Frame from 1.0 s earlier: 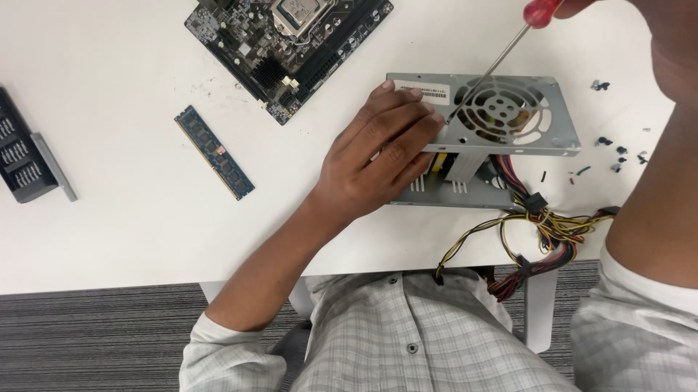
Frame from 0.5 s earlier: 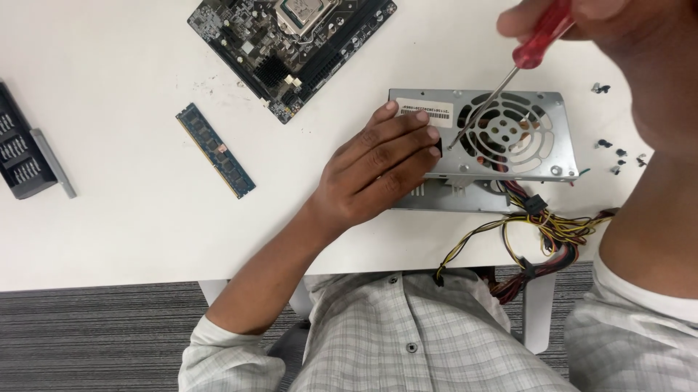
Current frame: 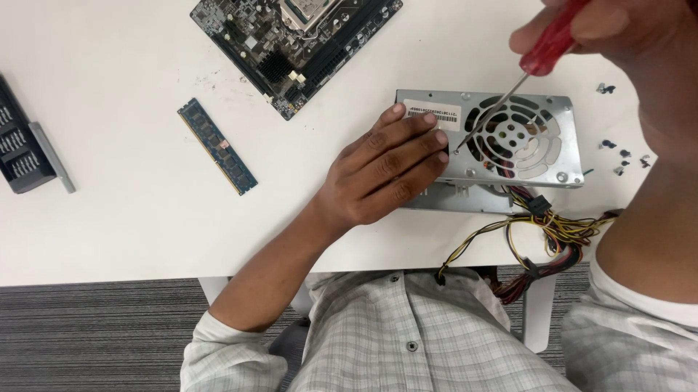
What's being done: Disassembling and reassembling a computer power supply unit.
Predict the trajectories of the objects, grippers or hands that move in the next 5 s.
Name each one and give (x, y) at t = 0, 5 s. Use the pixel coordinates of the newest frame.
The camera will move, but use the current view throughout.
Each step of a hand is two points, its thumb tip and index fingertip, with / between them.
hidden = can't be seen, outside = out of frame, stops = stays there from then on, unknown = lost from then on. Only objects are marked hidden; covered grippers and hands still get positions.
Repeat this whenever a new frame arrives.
grey metal power supply unit with cables: (485, 149) (469, 155)
left hand: (440, 168)/(446, 157) (435, 185)/(386, 132)

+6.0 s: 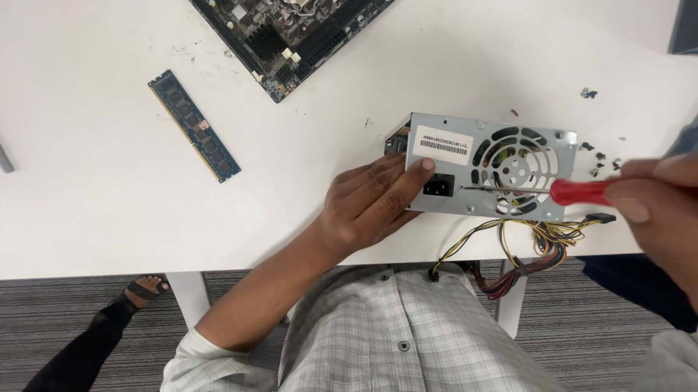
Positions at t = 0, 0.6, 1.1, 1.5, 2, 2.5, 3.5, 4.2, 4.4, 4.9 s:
grey metal power supply unit with cables: (486, 167) (486, 168) (487, 167) (486, 171) (494, 176) (491, 180) (482, 185) (489, 160) (490, 141) (483, 109)
red-handled screwdriver: (565, 192) (586, 171) (584, 159) (565, 176) (604, 207) (559, 228) (557, 219) (488, 213) (506, 159) (518, 45)
black power socket: (438, 185) (440, 185) (440, 185) (441, 190) (448, 194) (446, 198) (437, 201) (425, 156) (422, 142) (448, 64)
small metal screw: (461, 187) (466, 183) (466, 186) (464, 192) (476, 202) (468, 204) (463, 207) hidden hidden hidden
left hand: (436, 198)/(431, 163) (439, 195)/(431, 161) (440, 195)/(432, 162) (436, 197)/(433, 167) (440, 195)/(440, 164) (444, 196)/(444, 169) (435, 219)/(434, 154) (441, 203)/(409, 136) (450, 162)/(412, 115) (456, 77)/(451, 57)
right hand: (624, 202)/(631, 179) (651, 160)/(617, 138) (671, 148)/(646, 113) (627, 185)/(613, 157) (665, 222)/(671, 193) (565, 216)/(583, 195) (583, 229)/(572, 216) (478, 229)/(494, 170) (499, 164)/(503, 118) (501, 61)/(502, 34)

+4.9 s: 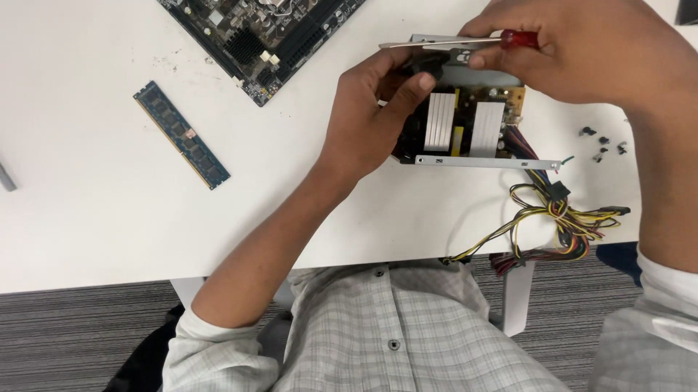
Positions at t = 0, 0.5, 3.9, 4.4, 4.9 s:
red-handled screwdriver: (496, 40) (492, 24) hidden hidden hidden
black power socket: (425, 65) (431, 60) (436, 55) (431, 50) (424, 45)
left hand: (432, 77)/(430, 59) (435, 74)/(424, 55) (441, 69)/(446, 29) (438, 57)/(446, 36) (433, 48)/(434, 29)

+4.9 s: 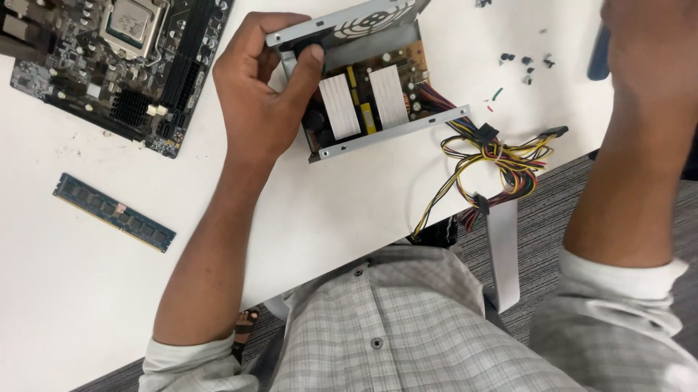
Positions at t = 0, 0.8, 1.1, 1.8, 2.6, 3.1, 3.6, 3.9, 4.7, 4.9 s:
grey metal power supply unit with cables: (363, 85) (367, 70) (369, 69) (367, 73) (373, 76) (373, 79) (378, 78) (378, 80) (371, 84) (372, 84)
red-handled screwdriver: hidden (684, 40) (655, 52) (635, 47) (627, 46) (587, 34) (524, 16) (542, 44) (526, 69) (526, 68)
left hand: (316, 47)/(306, 29) (314, 41)/(300, 30) (318, 37)/(301, 28) (320, 42)/(306, 27) (320, 49)/(307, 27) (320, 56)/(308, 21) (299, 50)/(317, 37) (298, 48)/(317, 38) (302, 48)/(322, 55) (301, 47)/(323, 55)
right hand: outside/(621, 14) (656, 49)/(620, 60) (600, 52)/(624, 29) (556, 51)/(588, 34) (568, 57)/(593, 32) (597, 15)/outside (472, 30)/(480, 27) (495, 76)/(496, 65) (482, 63)/(482, 76) (482, 66)/(483, 77)

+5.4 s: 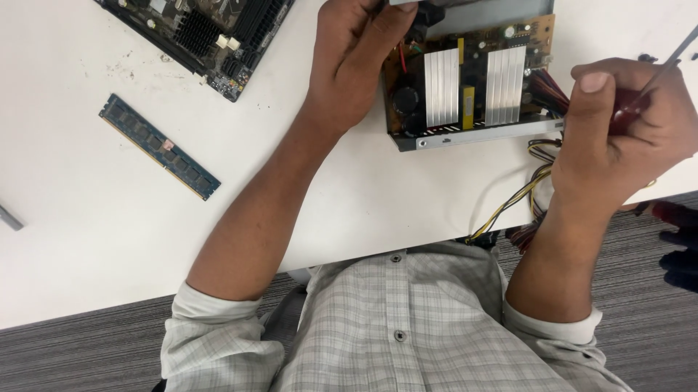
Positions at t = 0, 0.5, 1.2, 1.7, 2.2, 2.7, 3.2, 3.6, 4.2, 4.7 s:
grey metal power supply unit with cables: (474, 68) (471, 68) (466, 79) (471, 76) (469, 67) (426, 27) (428, 30) (437, 40) (463, 82) (459, 101)
red-handled screwdriver: (645, 93) (637, 86) outside (609, 121) (552, 130) (513, 92) (514, 92) (507, 110) (486, 181) (679, 138)
black power socket: (425, 17) (417, 18) (394, 44) (396, 37) (366, 17) outside outside (336, 11) hidden hidden
left hand: (400, 4)/(408, 31) (404, 8)/(409, 26) (428, 64)/(422, 14) (422, 80)/(420, 7) (419, 69)/outside (381, 39)/outside (323, 13)/outside (327, 29)/outside (358, 128)/(375, 30) (377, 165)/(393, 53)
right hand: (598, 73)/(586, 88) (589, 68)/(581, 86) (662, 65)/(677, 23) (532, 140)/(578, 104) (535, 133)/(549, 128) (500, 101)/(507, 81) (493, 99)/(506, 85) (500, 110)/(507, 98) (462, 186)/(473, 143) (693, 162)/outside

